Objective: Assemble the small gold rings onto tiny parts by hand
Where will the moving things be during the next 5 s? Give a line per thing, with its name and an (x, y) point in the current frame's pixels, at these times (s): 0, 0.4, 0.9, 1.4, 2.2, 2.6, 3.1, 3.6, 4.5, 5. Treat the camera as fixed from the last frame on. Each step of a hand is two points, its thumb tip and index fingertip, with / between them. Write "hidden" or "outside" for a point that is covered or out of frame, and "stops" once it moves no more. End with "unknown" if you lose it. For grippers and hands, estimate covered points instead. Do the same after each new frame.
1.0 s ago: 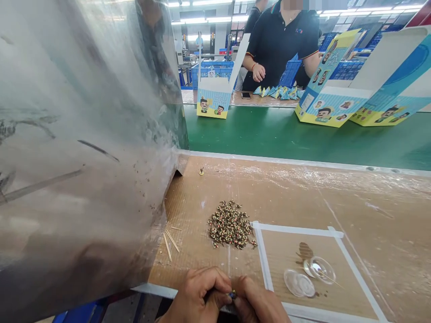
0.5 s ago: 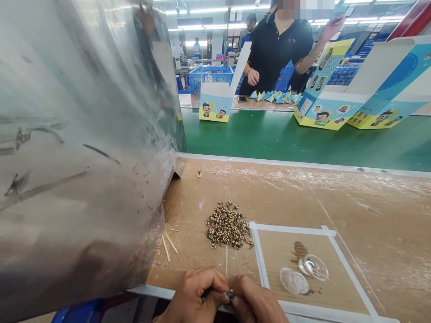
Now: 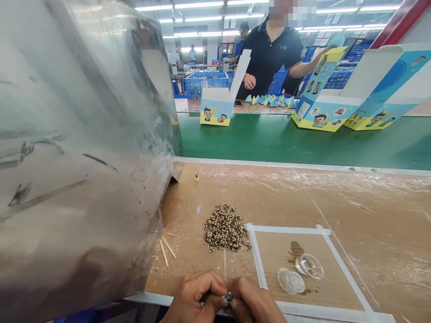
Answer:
right hand: (231, 295)/(237, 312) (233, 297)/(244, 308) (232, 299)/(243, 310) (231, 296)/(239, 310) (233, 301)/(240, 314) (233, 300)/(239, 314) (233, 300)/(238, 314) (230, 297)/(225, 304) (233, 293)/(230, 308) (234, 294)/(238, 310)

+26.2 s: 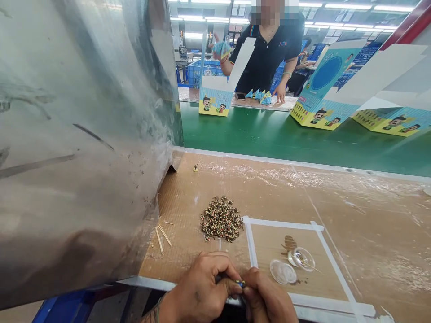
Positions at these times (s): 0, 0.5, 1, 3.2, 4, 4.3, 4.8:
small blue part with gold rings: (241, 284) (241, 284) (240, 284) (240, 272) (239, 279) stops
left hand: (235, 287)/(238, 290) (234, 287)/(236, 290) (234, 285)/(235, 291) (238, 274)/(239, 279) (234, 278)/(232, 290) (232, 278)/(231, 290) (232, 281)/(231, 292)

